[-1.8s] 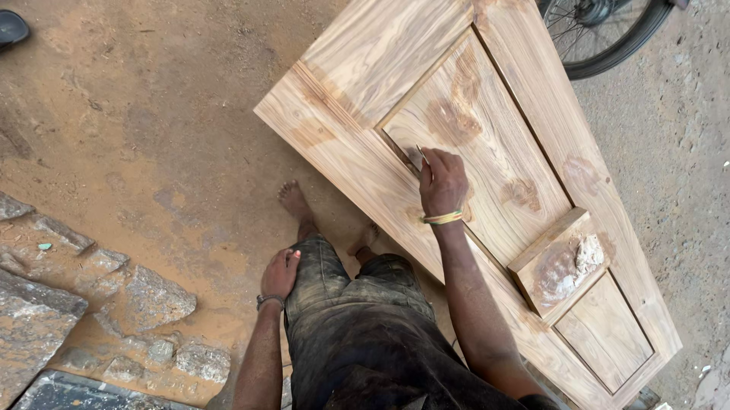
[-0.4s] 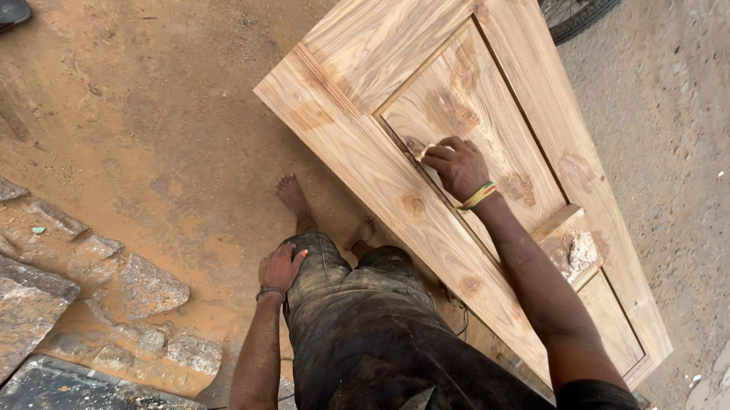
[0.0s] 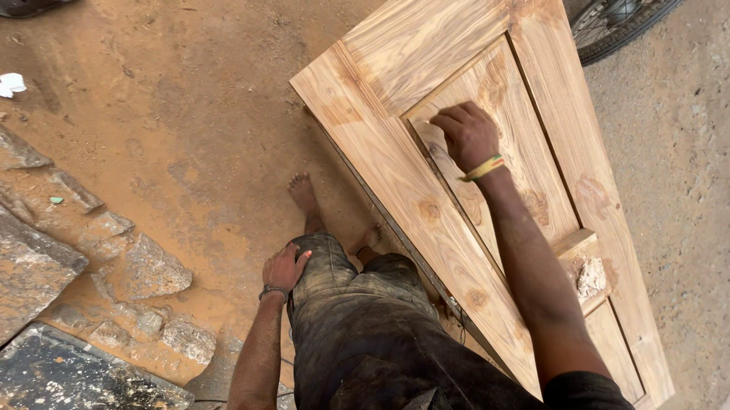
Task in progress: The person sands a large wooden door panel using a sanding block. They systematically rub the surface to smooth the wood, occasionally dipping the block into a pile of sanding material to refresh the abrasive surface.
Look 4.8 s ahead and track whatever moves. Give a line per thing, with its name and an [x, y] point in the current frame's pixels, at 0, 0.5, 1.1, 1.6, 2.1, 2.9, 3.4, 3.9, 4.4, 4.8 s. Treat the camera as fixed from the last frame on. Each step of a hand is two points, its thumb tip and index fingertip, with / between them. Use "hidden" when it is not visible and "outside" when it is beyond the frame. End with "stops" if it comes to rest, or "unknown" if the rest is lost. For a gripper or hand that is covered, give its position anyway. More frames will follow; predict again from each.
small metal putty scraper: [431, 122] [484, 196] [597, 342] [579, 349] [575, 336] [538, 379] [565, 385] [587, 360] [564, 358] [589, 342]
square wooden board with putty: [579, 274] [579, 274] [579, 274] [582, 289] [576, 280] [531, 246] [524, 253] [533, 272] [561, 289] [562, 285]
left hand: [309, 253]/[295, 249] [318, 240]/[304, 233] [376, 267]/[366, 262] [540, 314]/[541, 284] [520, 310]/[528, 276] [483, 280]/[500, 242] [508, 278]/[487, 249] [515, 289]/[507, 263] [547, 289]/[543, 265] [545, 285]/[541, 261]
right hand: [440, 123]/[433, 123] [490, 200]/[482, 197] [607, 349]/[605, 339] [586, 361]/[585, 352] [588, 340]/[586, 333] [545, 388]/[542, 381] [570, 394]/[566, 383] [580, 362]/[587, 359] [568, 360]/[566, 355] [589, 349]/[591, 343]

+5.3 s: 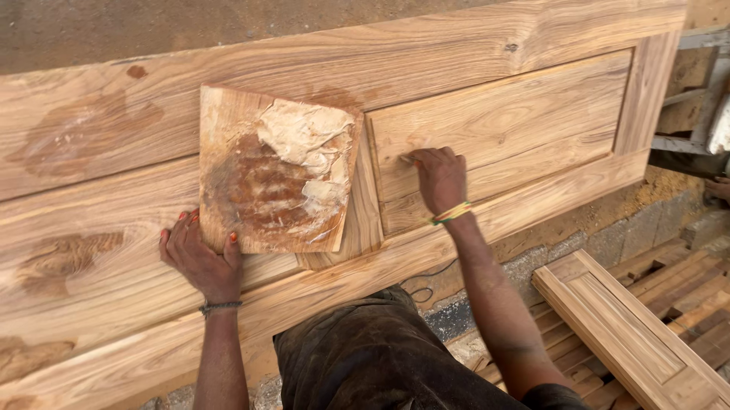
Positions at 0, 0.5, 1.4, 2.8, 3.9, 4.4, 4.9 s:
small metal putty scraper: [408, 158] [427, 156] [424, 207] [416, 197] [422, 208] [444, 176] [416, 213]
square wooden board with putty: [277, 171] [273, 171] [276, 176] [262, 172] [267, 180] [270, 181] [266, 175]
left hand: [232, 232]/[199, 219] [228, 236]/[193, 221] [225, 236]/[194, 220] [219, 235]/[182, 221] [223, 237]/[187, 223] [227, 241]/[192, 228] [225, 233]/[189, 222]
right hand: [417, 159]/[413, 154] [434, 163]/[429, 156] [425, 215]/[420, 203] [423, 202]/[419, 195] [428, 213]/[427, 203] [448, 180]/[443, 175] [426, 217]/[419, 211]

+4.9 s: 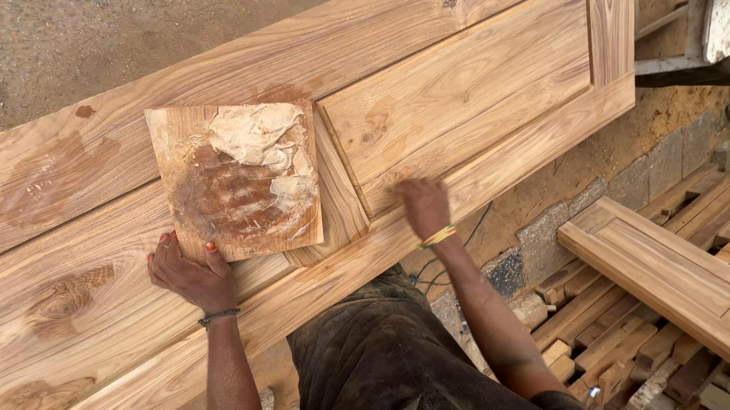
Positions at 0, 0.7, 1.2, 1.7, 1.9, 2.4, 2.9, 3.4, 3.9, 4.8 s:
small metal putty scraper: [397, 188] [430, 179] [427, 199] [399, 186] [396, 200] [446, 158] [400, 197] [493, 136] [487, 97] [458, 113]
square wooden board with putty: [240, 180] [239, 182] [240, 184] [240, 180] [241, 181] [238, 179] [243, 180] [246, 175] [256, 180] [253, 181]
left hand: [211, 241]/[177, 237] [211, 244]/[175, 238] [211, 244]/[176, 238] [213, 246]/[177, 240] [214, 242]/[178, 236] [212, 244]/[177, 239] [215, 241]/[179, 235] [207, 236]/[182, 230] [237, 243]/[207, 239] [237, 240]/[209, 238]
right hand: [407, 190]/[400, 185] [432, 181]/[426, 173] [430, 201]/[423, 194] [400, 193]/[397, 187] [403, 207]/[397, 199] [455, 157]/[449, 152] [408, 198]/[404, 190] [509, 135]/[498, 129] [488, 108]/[489, 95] [461, 116]/[457, 110]

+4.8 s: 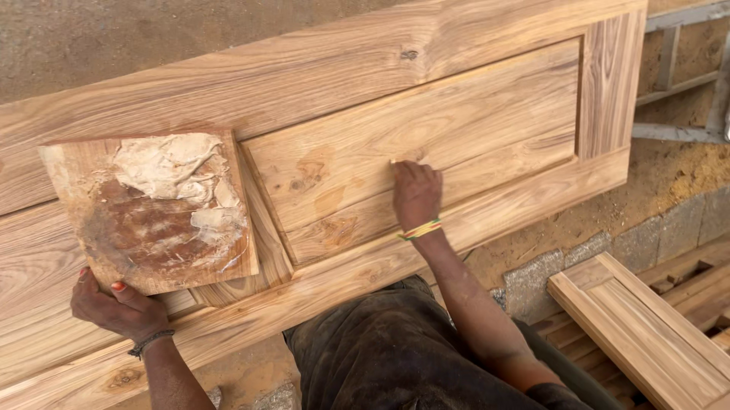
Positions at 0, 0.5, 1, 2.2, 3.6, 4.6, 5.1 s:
small metal putty scraper: [396, 165] [427, 138] [438, 159] [461, 156] [404, 49] [397, 55] [410, 33]
right hand: [398, 169]/[395, 162] [437, 142]/[430, 136] [445, 159]/[436, 158] [468, 158]/[462, 149] [410, 44]/[407, 33] [407, 63]/[396, 53] [416, 44]/[408, 31]

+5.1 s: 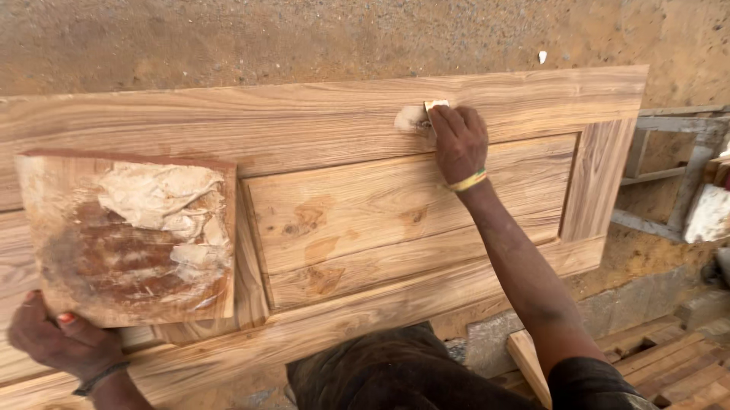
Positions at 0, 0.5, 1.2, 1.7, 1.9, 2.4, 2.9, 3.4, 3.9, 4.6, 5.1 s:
small metal putty scraper: [436, 110] [451, 116] [389, 116] [453, 124] [412, 112] [485, 124] [258, 210] [217, 241] [363, 156] [454, 101] [454, 126]
square wooden board with putty: [133, 239] [133, 233] [133, 232] [132, 229] [132, 228] [137, 220] [162, 238] [166, 238] [159, 206] [126, 233] [138, 231]
left hand: [70, 320]/[50, 303] [69, 311]/[54, 293] [60, 317]/[66, 308] unknown
right hand: [440, 121]/[434, 109] [456, 137]/[446, 120] [402, 126]/[388, 124] [464, 129]/[449, 128] [432, 119]/[415, 121] [498, 123]/[482, 124] [277, 209]/[258, 209] [235, 248]/[215, 245] [381, 167]/[366, 157] [457, 114]/[456, 97] [460, 127]/[449, 123]

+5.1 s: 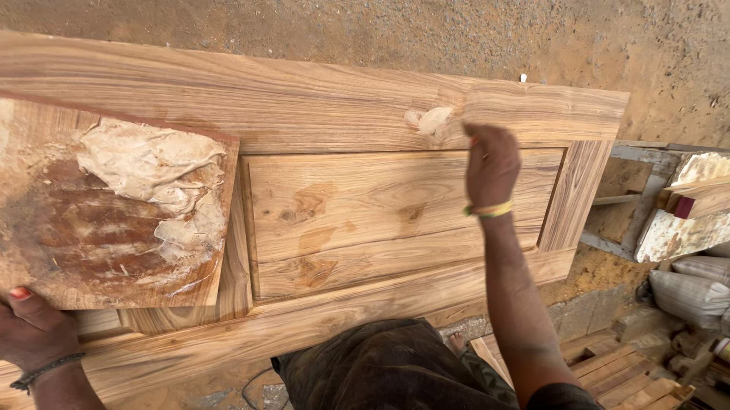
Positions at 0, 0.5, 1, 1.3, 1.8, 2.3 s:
small metal putty scraper: [470, 130] [434, 117] [476, 108] [471, 105] [438, 118] [381, 122]
left hand: [29, 298]/[34, 306] [40, 295]/[34, 285] [31, 296]/[10, 275] [23, 294]/[4, 272] stops
right hand: [476, 131]/[465, 126] [442, 114]/[440, 113] [482, 106]/[477, 106] [483, 98]/[480, 95] [445, 121]/[440, 118] [389, 124]/[388, 117]

